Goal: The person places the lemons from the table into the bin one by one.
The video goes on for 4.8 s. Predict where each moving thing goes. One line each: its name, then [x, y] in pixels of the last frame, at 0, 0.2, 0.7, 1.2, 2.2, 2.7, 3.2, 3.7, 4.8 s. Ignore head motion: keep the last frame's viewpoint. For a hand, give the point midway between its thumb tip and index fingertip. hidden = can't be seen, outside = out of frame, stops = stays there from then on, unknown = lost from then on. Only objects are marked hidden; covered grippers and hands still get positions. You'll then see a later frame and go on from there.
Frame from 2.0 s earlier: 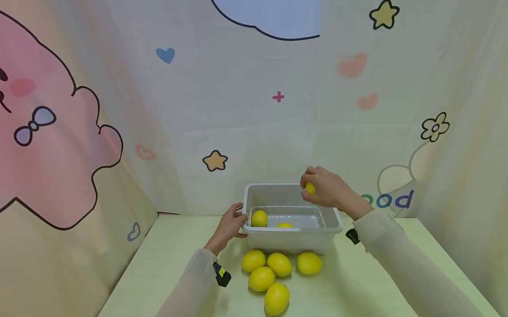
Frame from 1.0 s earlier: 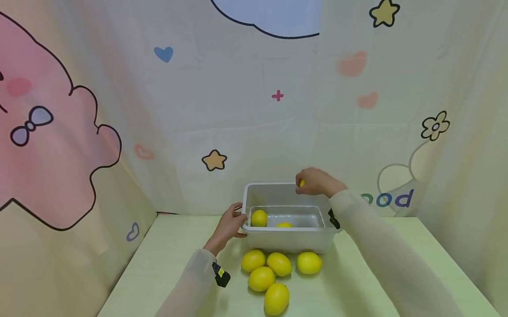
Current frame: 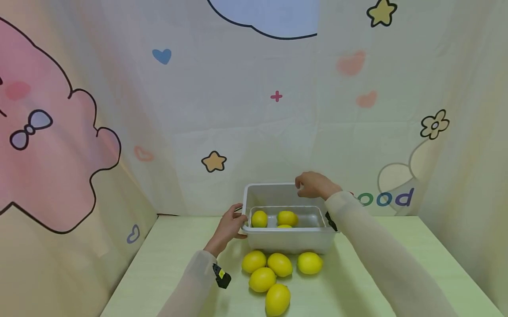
yellow lemon: [310, 263] [310, 263] [310, 263] [310, 263] [310, 263] [310, 263] [310, 263] [310, 263] [307, 273]
right hand: [299, 189] [297, 189] [297, 191] [297, 200] [301, 233] [303, 248] [302, 255] [302, 255] [300, 269]

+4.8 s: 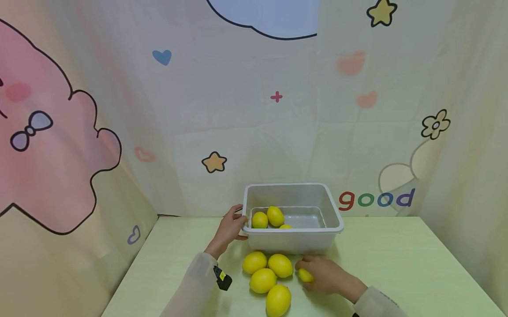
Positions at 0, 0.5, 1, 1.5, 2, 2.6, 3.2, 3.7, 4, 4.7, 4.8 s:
yellow lemon: [307, 274] [308, 279] [308, 278] [307, 275] [309, 263] [307, 243] [311, 221] [306, 204] [304, 196] [300, 188] [299, 187]
right hand: [300, 269] [300, 275] [300, 273] [296, 268] [298, 258] [296, 239] [300, 219] [297, 203] [296, 196] [294, 191] [294, 191]

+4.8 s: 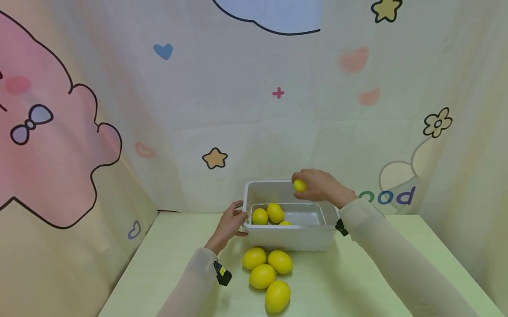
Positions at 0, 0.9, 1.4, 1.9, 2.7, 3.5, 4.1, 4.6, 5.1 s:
yellow lemon: [301, 185] [301, 193] [306, 199] [308, 218] stops
right hand: [295, 188] [295, 198] [297, 201] [301, 200] [308, 195] [327, 193] [332, 198] stops

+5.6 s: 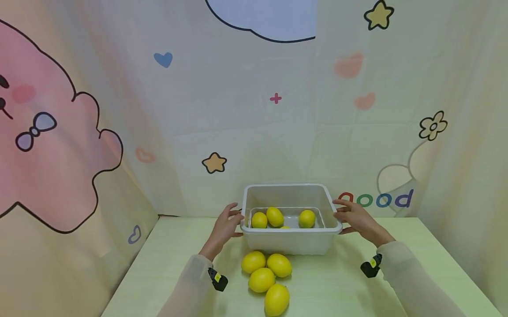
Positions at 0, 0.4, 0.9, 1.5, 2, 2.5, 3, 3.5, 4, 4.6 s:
left hand: [244, 205] [243, 202] [253, 212] [262, 238] [273, 259] [279, 272] [284, 286] [288, 296] [288, 300] [289, 304]

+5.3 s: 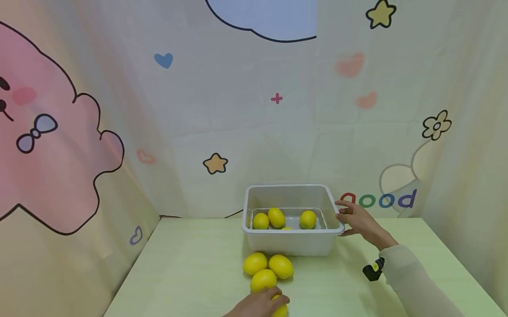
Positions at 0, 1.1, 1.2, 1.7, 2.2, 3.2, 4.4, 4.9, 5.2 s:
yellow lemon: [277, 306] [264, 261] [263, 257] [260, 235] [257, 233] [261, 217] [274, 199] stops
left hand: [288, 305] [274, 257] [272, 253] [269, 233] [266, 230] [269, 211] [280, 198] [279, 199] [280, 203]

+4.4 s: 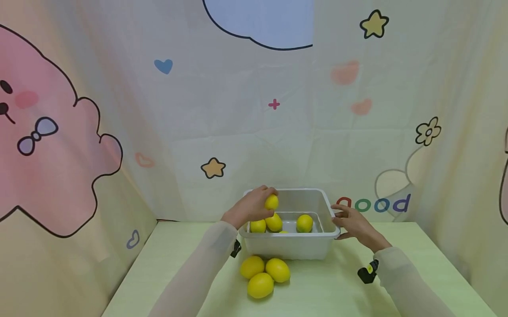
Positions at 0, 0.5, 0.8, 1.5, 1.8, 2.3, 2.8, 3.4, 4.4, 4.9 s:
yellow lemon: [271, 203] [270, 204] [270, 206] [270, 210] [268, 214] hidden hidden hidden hidden hidden
left hand: [277, 201] [276, 202] [277, 206] [275, 209] [275, 210] [277, 207] [278, 209] [284, 218] [280, 239] [274, 252]

